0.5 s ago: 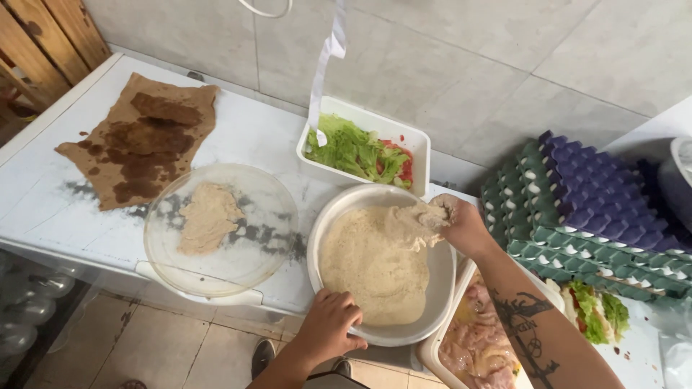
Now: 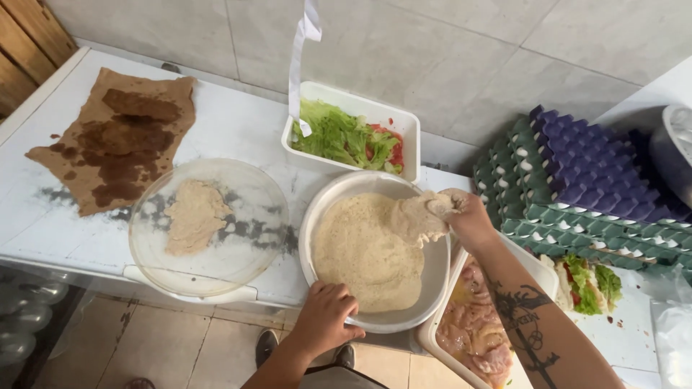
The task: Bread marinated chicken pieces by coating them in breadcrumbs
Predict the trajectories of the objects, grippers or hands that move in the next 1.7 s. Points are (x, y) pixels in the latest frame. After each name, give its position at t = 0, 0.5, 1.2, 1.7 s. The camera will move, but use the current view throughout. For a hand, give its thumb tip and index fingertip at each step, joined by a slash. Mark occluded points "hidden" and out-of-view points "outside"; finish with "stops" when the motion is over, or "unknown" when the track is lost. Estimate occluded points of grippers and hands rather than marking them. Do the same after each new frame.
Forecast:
breaded chicken piece: (416, 218) (382, 207) (257, 216) (248, 197)
left hand: (363, 337)/(348, 317) (356, 337)/(353, 305) (264, 325)/(252, 310) (237, 327)/(222, 312)
right hand: (435, 212)/(432, 210) (388, 199)/(399, 196) (260, 198)/(251, 196) (248, 175)/(233, 154)

